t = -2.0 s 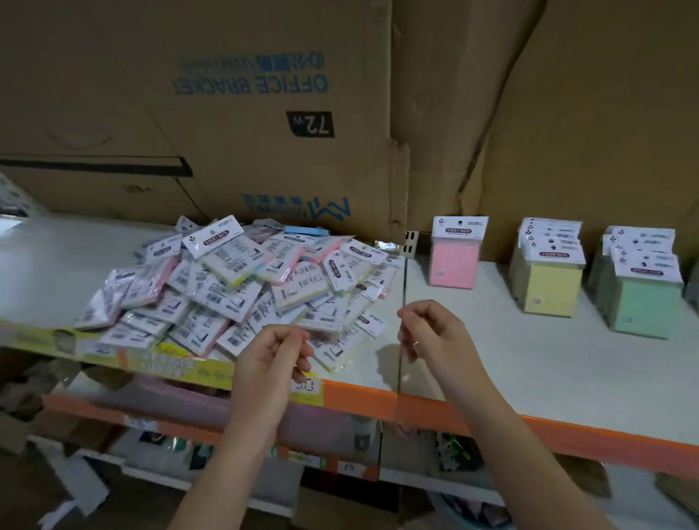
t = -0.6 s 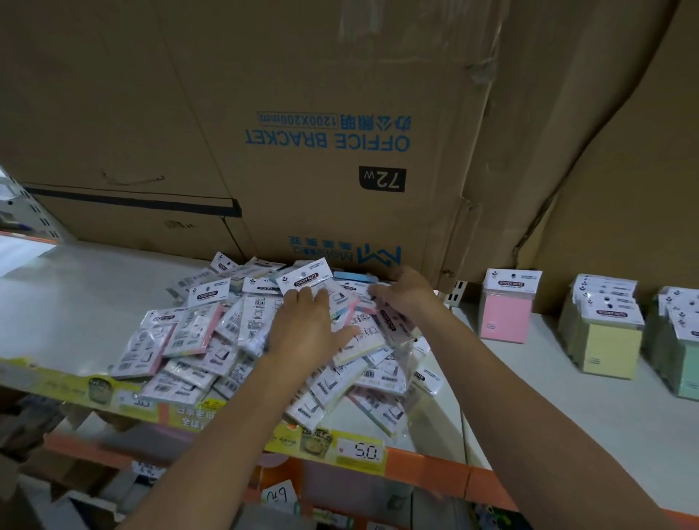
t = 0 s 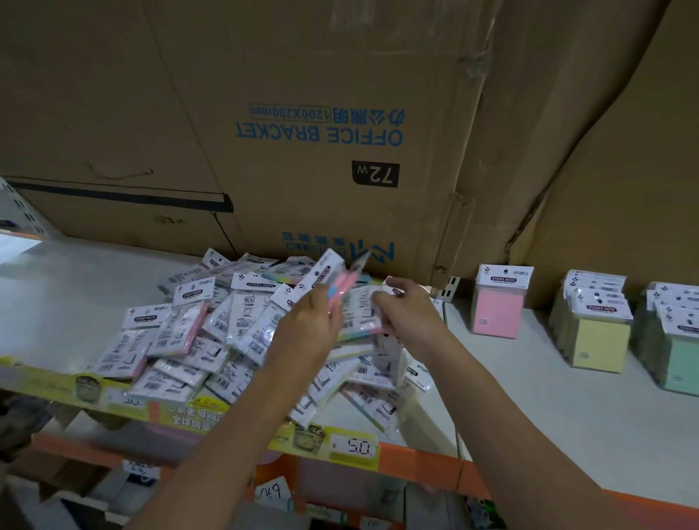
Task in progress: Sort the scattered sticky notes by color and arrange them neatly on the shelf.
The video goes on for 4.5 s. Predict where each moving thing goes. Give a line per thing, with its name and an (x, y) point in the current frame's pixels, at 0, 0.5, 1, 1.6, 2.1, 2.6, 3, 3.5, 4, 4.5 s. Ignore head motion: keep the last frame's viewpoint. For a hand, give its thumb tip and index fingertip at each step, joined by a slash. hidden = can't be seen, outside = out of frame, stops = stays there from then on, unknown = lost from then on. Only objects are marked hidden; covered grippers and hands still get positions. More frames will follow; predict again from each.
rainbow striped sticky note pack: (360, 311) (398, 321) (440, 330) (455, 375) (451, 400) hidden hidden hidden hidden outside
rainbow striped sticky note pack: (325, 278) (401, 280) (436, 287) (450, 327) (448, 347) (451, 316) (474, 338) hidden hidden hidden
rainbow striped sticky note pack: hidden hidden hidden hidden (382, 309) (443, 357) (444, 369) (498, 401) hidden hidden
blue sticky note pack: (350, 274) (353, 276) (360, 263) (362, 325) (368, 318) hidden hidden hidden (531, 390) (538, 417)
left hand: (336, 307)/(322, 296) (359, 279)/(358, 256) (358, 262)/(351, 259) (372, 354)/(356, 305) (378, 323)/(369, 301) (430, 386)/(429, 348) (432, 397)/(426, 339) (488, 433)/(463, 369) (655, 455)/(584, 399) (658, 446)/(605, 421)
right hand: (377, 298)/(382, 285) (401, 288)/(400, 288) (437, 292)/(436, 290) (450, 333)/(444, 326) (450, 350)/(441, 343) (483, 329)/(433, 329) (455, 358)/(441, 354) (522, 404)/(508, 393) (610, 432)/(597, 397) (688, 452)/(661, 442)

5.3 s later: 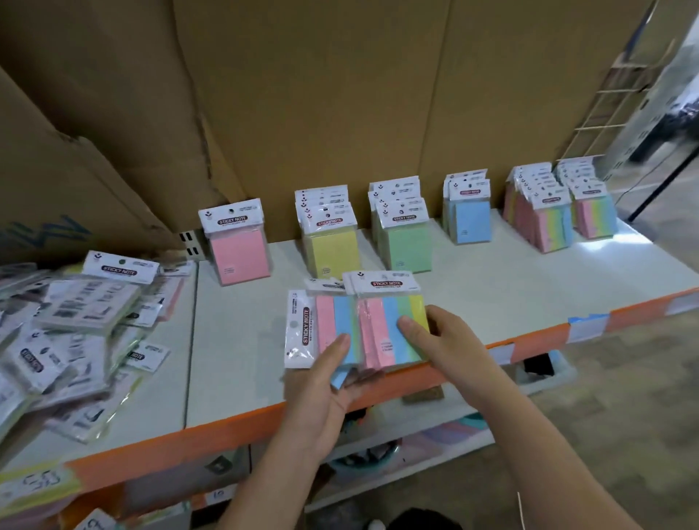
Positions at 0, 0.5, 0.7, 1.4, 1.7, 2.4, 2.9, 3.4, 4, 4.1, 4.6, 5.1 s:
rainbow striped sticky note pack: (391, 321) (474, 299) (507, 298) (617, 219) (602, 218) (613, 219) stops
rainbow striped sticky note pack: (336, 322) (444, 292) (545, 279) outside outside outside outside (624, 226) outside stops
rainbow striped sticky note pack: hidden hidden hidden hidden hidden hidden (547, 286) (550, 295) (555, 297) (572, 288) (637, 251) (603, 245)
blue sticky note pack: (306, 333) (384, 311) (460, 299) (614, 259) (614, 258) (617, 262) (611, 267) (622, 274) (621, 278) (630, 273) (641, 261) (616, 270)
left hand: (353, 341)/(346, 318) (422, 330)/(414, 303) (492, 317)/(468, 296) (625, 276)/(592, 268) (622, 277)/(591, 268) (632, 278)/(591, 265) (581, 282)/(569, 270) (580, 283)/(561, 274) (585, 281)/(561, 273) (609, 276)/(570, 266) (609, 277)/(579, 265) (578, 280)/(569, 274)
right hand: (398, 315)/(400, 329) (482, 299)/(474, 303) (517, 296)/(508, 302) (627, 223)/(624, 219) (608, 226)/(620, 212) (614, 277)/(613, 276) (609, 262)/(609, 263) (575, 241)/(578, 240) (598, 274)/(590, 281) (599, 274)/(590, 283) (627, 277)/(601, 267) (605, 242)/(620, 252)

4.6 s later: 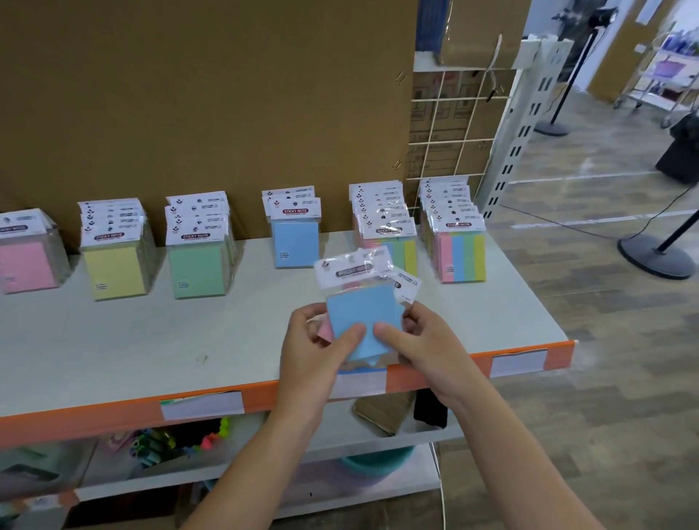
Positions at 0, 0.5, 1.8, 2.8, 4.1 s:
rainbow striped sticky note pack: (402, 293) (394, 281) (398, 260) stops
blue sticky note pack: (362, 308) (337, 315) (303, 250) (297, 240) (297, 240)
left hand: (360, 323)/(336, 305) (328, 323)/(323, 314) (234, 334)/(245, 336) (102, 415)/(122, 423) outside
right hand: (375, 325)/(373, 309) (409, 278)/(414, 292) (310, 263)/(319, 261) (244, 327)/(241, 339) outside

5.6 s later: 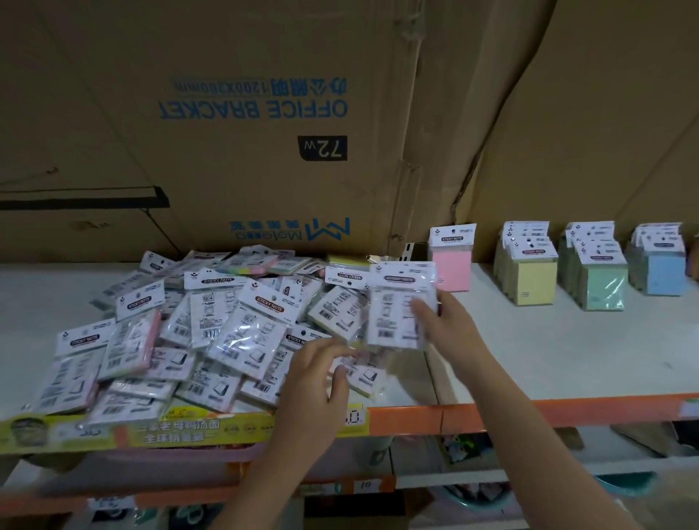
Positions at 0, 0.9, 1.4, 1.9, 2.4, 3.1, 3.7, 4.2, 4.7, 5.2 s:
green sticky note pack: hidden hidden hidden hidden (441, 389) (679, 493) outside (672, 301) (614, 286) (614, 286)
pink sticky note pack: hidden hidden hidden hidden hidden (650, 503) outside (657, 356) (663, 345) (692, 325)
pink sticky note pack: hidden hidden hidden hidden hidden (608, 476) outside (611, 362) (623, 355) (673, 345)
rainbow striped sticky note pack: hidden hidden hidden hidden hidden (593, 447) outside (596, 348) (606, 344) (649, 346)
left hand: (341, 363)/(354, 348) (381, 333)/(349, 299) (376, 338)/(357, 302) (395, 331)/(363, 302) (441, 399)/(409, 352) (670, 515)/(621, 453) outside (639, 372)/(620, 350) (652, 365)/(628, 344) outside/(643, 332)
right hand: (411, 300)/(411, 294) (442, 306)/(460, 291) (452, 323)/(445, 321) (444, 328)/(439, 324) (448, 362)/(440, 352) (668, 494)/(641, 487) outside (679, 312)/(683, 321) (632, 289)/(638, 286) (689, 327)/(688, 330)

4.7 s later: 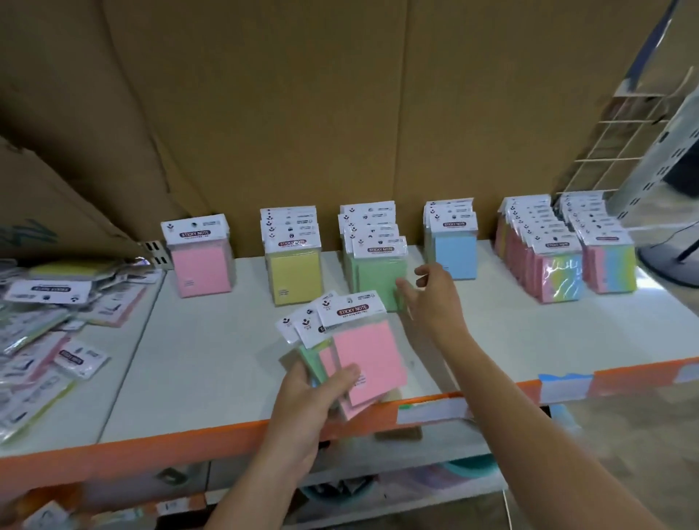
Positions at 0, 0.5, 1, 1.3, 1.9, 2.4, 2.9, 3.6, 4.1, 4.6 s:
pink sticky note pack: (366, 350) (423, 319) (357, 356) (270, 327) (205, 271) stops
pink sticky note pack: (330, 363) (374, 348) (327, 357) hidden hidden hidden hidden hidden hidden hidden
rainbow striped sticky note pack: (312, 352) (355, 352) (319, 368) (180, 379) (93, 394) (232, 366) (526, 365) (636, 293) (619, 269) (670, 266)
blue sticky note pack: hidden hidden hidden (242, 405) (176, 430) (239, 399) (460, 372) (553, 331) (570, 327) (534, 309)
left hand: (355, 373)/(342, 349) (387, 356)/(360, 334) (341, 375)/(331, 352) (210, 381)/(205, 368) (133, 422)/(134, 389) (251, 396)/(249, 362) (502, 385)/(485, 361) (571, 337)/(570, 318) (585, 332)/(588, 311) (550, 317)/(545, 300)
right hand: (399, 278)/(413, 274) (431, 320)/(429, 324) (370, 351)/(361, 352) (284, 331)/(285, 330) (219, 277)/(236, 260) (302, 341)/(297, 354) (524, 368)/(528, 370) (643, 302)/(645, 304) (628, 275)/(631, 279) (568, 321)/(575, 312)

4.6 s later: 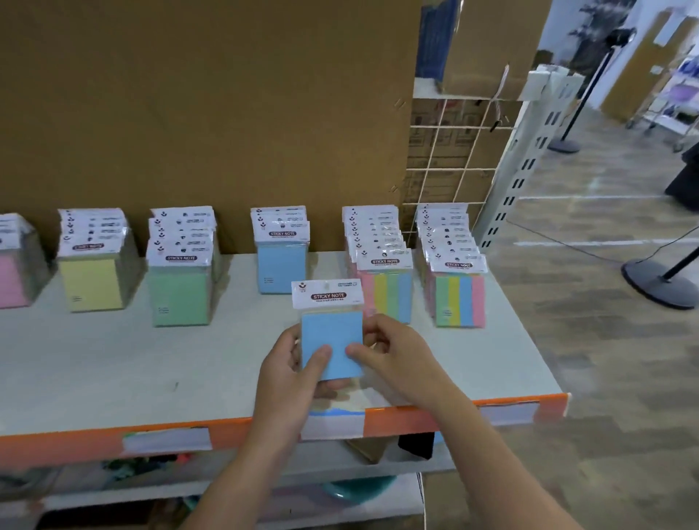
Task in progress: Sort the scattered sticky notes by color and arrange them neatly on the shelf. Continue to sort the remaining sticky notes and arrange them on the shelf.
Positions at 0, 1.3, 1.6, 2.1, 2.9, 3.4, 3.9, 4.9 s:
blue sticky note pack: (331, 332) (284, 265) stops
left hand: (323, 343)/(320, 323) (14, 458)/(29, 475) outside outside outside outside outside outside
right hand: (346, 349)/(350, 339) (225, 353)/(220, 363) (85, 429)/(74, 449) outside outside outside outside outside

